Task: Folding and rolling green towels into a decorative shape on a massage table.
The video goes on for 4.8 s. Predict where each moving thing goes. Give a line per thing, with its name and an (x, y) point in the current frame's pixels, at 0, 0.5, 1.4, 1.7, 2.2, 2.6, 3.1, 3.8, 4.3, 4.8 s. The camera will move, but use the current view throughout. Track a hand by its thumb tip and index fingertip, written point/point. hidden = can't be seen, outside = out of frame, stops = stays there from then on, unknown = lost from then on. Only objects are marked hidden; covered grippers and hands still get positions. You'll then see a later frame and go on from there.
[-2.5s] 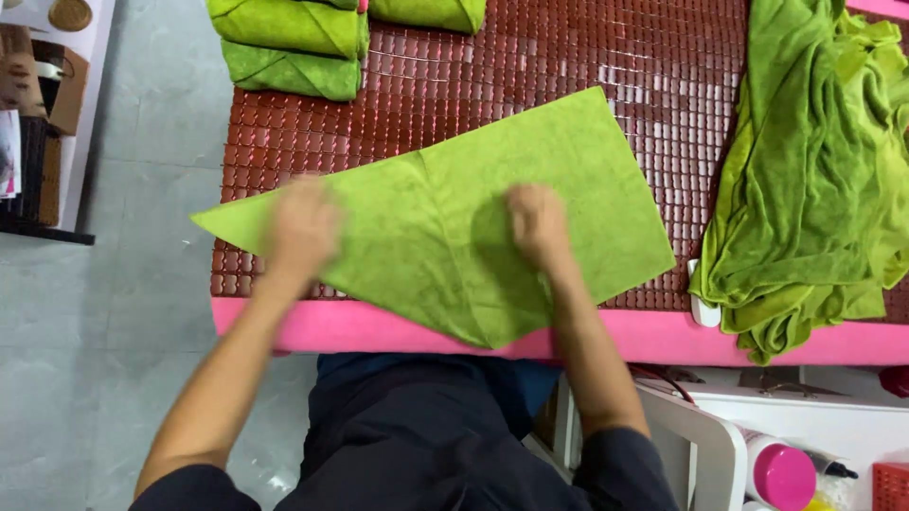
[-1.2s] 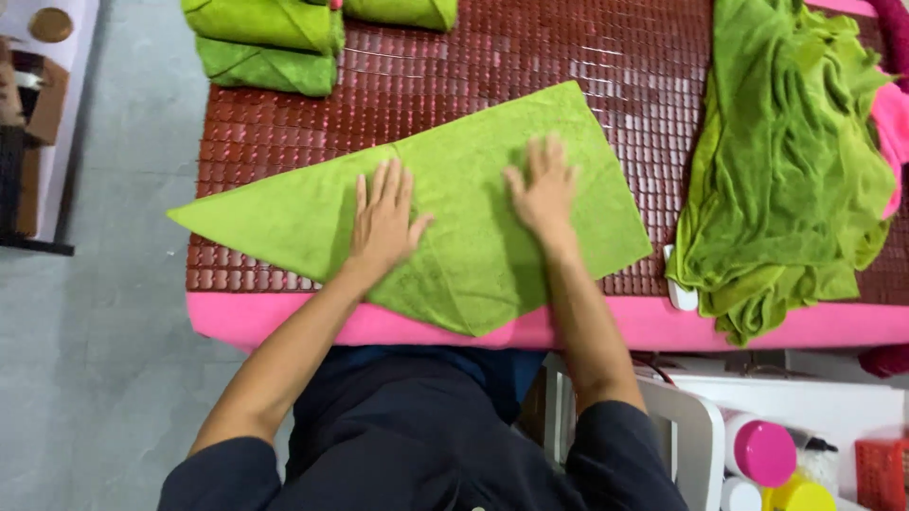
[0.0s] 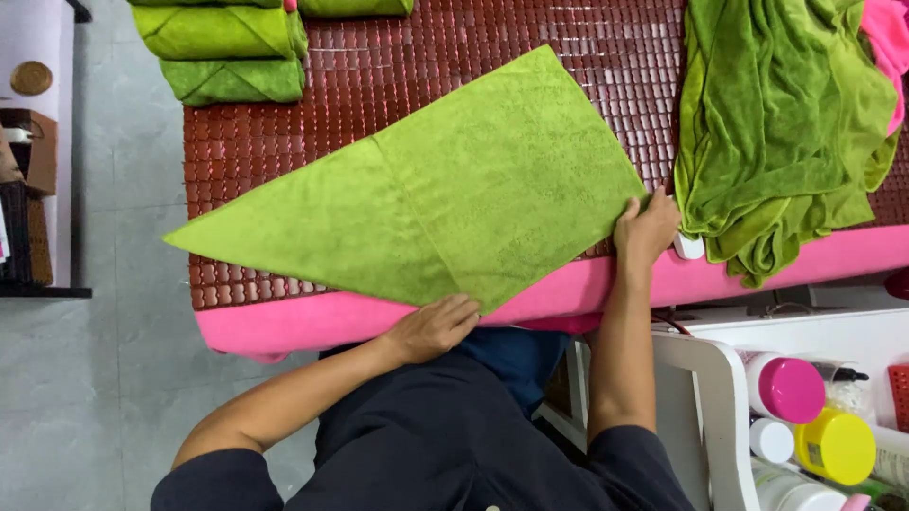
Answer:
green towel: (440, 196) (439, 199) (430, 199) (406, 168) (394, 174) (393, 171) (400, 163) (396, 169) (392, 176) (389, 177)
left hand: (470, 326)/(484, 316) (475, 320)/(476, 310) (464, 299)/(468, 293) (405, 193)/(411, 187) (367, 145)/(364, 147) (360, 144)/(363, 149) (419, 162)/(386, 130) (393, 252)/(353, 211) (342, 256)/(340, 252) (335, 270)/(325, 248)
right hand: (630, 201)/(657, 188) (633, 206)/(650, 209) (648, 202)/(645, 196) (606, 71)/(606, 67) (549, 53)/(551, 47) (549, 38)/(550, 40) (496, 70)/(512, 46) (518, 105)/(553, 82) (360, 209)/(352, 169) (356, 213)/(347, 173)

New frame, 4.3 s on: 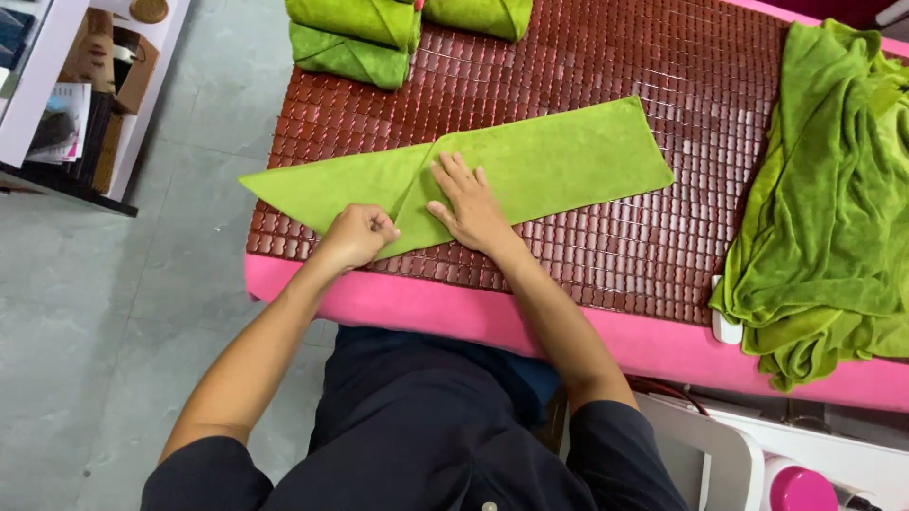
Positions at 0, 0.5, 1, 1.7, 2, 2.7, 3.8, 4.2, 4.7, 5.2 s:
green towel: (466, 180) (463, 180) (462, 180) (461, 177) (460, 178) (469, 186) (454, 229) (458, 237) (468, 196) (467, 202)
left hand: (397, 241)/(396, 237) (387, 253)/(383, 230) (383, 249)/(372, 240) (489, 193)/(471, 151) (450, 237)/(440, 182) (378, 266)/(382, 252) (328, 256)/(346, 251) (332, 260)/(340, 256) (373, 138)/(362, 149) (281, 198)/(275, 202)
right hand: (427, 203)/(430, 164) (422, 205)/(425, 166) (488, 190)/(497, 159) (630, 173)/(658, 157) (630, 175)/(658, 159) (650, 199)/(640, 192) (646, 305)/(639, 290) (673, 307)/(665, 308) (672, 194)/(685, 188) (652, 261)/(681, 234)

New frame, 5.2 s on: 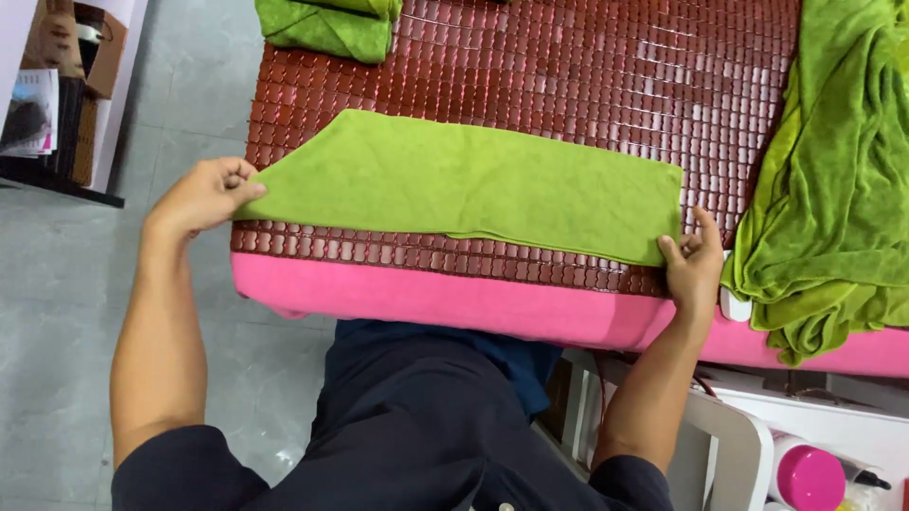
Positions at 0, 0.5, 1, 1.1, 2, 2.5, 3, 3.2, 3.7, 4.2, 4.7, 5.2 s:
left hand: (267, 186)/(261, 191) (283, 169)/(259, 161) (479, 236)/(470, 151) (476, 238)/(464, 145) (329, 178)/(286, 133) (351, 194)/(334, 159) (463, 237)/(459, 233) (456, 239)/(453, 235) (455, 241)/(455, 234) (460, 244)/(448, 239) (484, 209)/(454, 150) (436, 187)/(412, 145)
right hand: (664, 236)/(695, 206) (664, 234)/(689, 219) (472, 196)/(499, 147) (496, 195)/(529, 150) (618, 177)/(668, 154) (657, 218)/(692, 219) (660, 238)/(680, 246) (663, 244)/(679, 246) (679, 241)/(692, 240) (668, 257)/(684, 251) (618, 180)/(641, 163) (643, 243)/(692, 246)

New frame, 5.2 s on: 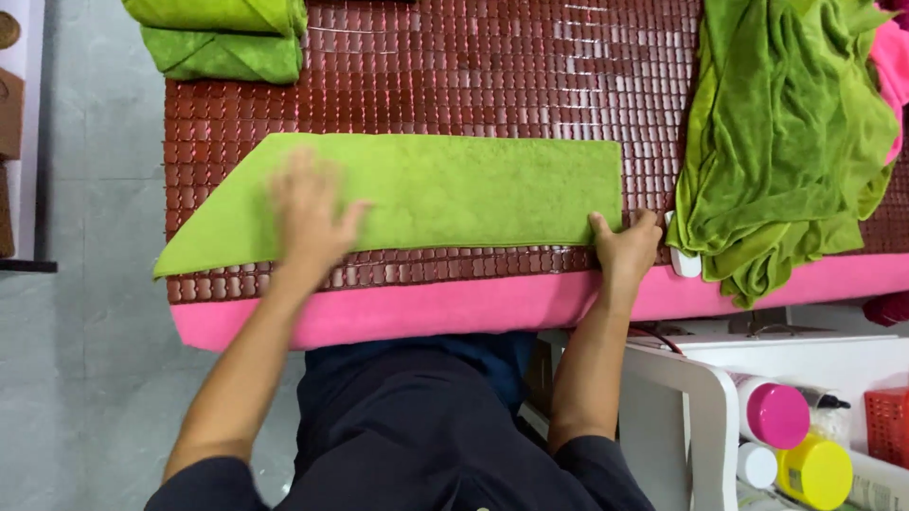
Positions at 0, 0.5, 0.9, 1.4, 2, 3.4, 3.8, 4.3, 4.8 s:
green towel: (405, 193) (401, 193) (374, 195) (368, 195) (369, 193) (365, 197) (367, 194) stops
left hand: (375, 200)/(341, 162) (500, 224)/(493, 172) (467, 156)/(445, 108) (459, 179)/(460, 145) (448, 205)/(431, 191) (435, 210)/(431, 193) (447, 149)/(441, 146) (472, 193)/(480, 164) (482, 230)/(453, 152)
right hand: (592, 219)/(638, 213) (588, 207)/(600, 194) (477, 226)/(462, 204) (511, 192)/(503, 186) (506, 145)/(501, 136) (513, 146)/(508, 128) (472, 203)/(492, 158) (484, 186)/(483, 156) (459, 193)/(489, 146)

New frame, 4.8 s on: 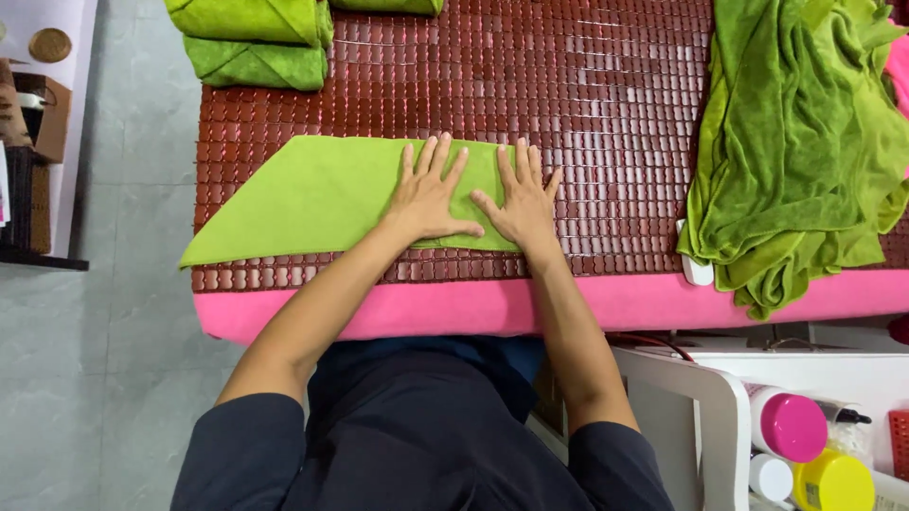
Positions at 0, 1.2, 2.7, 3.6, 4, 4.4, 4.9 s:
left hand: (490, 228)/(464, 154) (443, 160)/(457, 148) (469, 229)/(441, 158) (303, 243)/(282, 213) (288, 240)/(266, 215) (295, 173)/(279, 155) (325, 164)/(318, 156)
right hand: (469, 192)/(499, 148) (451, 234)/(447, 233) (494, 182)/(515, 147) (531, 261)/(521, 236) (529, 257)/(522, 235) (519, 178)/(542, 166) (537, 202)/(555, 182)

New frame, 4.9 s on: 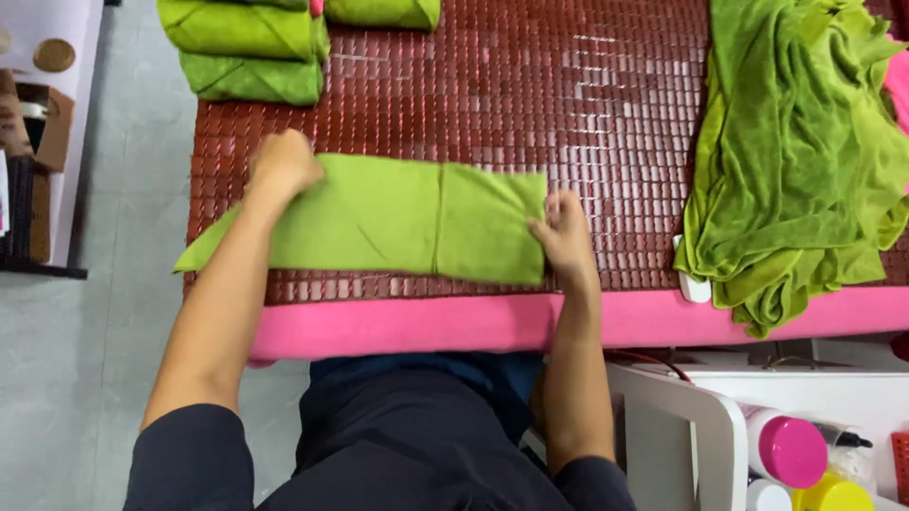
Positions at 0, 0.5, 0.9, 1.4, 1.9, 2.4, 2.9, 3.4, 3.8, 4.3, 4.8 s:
green towel: (391, 216) (550, 173) (566, 166) (566, 176) (561, 176) (562, 175) (562, 181) (557, 183) (557, 182) (551, 187) (557, 179)
left hand: (318, 180)/(312, 172) (559, 136)/(571, 107) (495, 289)/(513, 262) (493, 281)/(503, 269) (502, 243)/(503, 238) (499, 271)/(510, 257) (501, 253)/(513, 244) (500, 241)/(506, 237) (496, 275)/(510, 242) (497, 236)/(490, 236) (511, 249)/(522, 225)
right hand: (528, 223)/(547, 203) (552, 304)/(566, 282) (570, 301)/(570, 275) (575, 300)/(572, 284) (583, 272)/(585, 263) (553, 285)/(561, 267) (560, 287)/(572, 262) (574, 264)/(576, 262) (555, 280)/(571, 261) (574, 257)/(572, 260) (535, 244)/(553, 231)

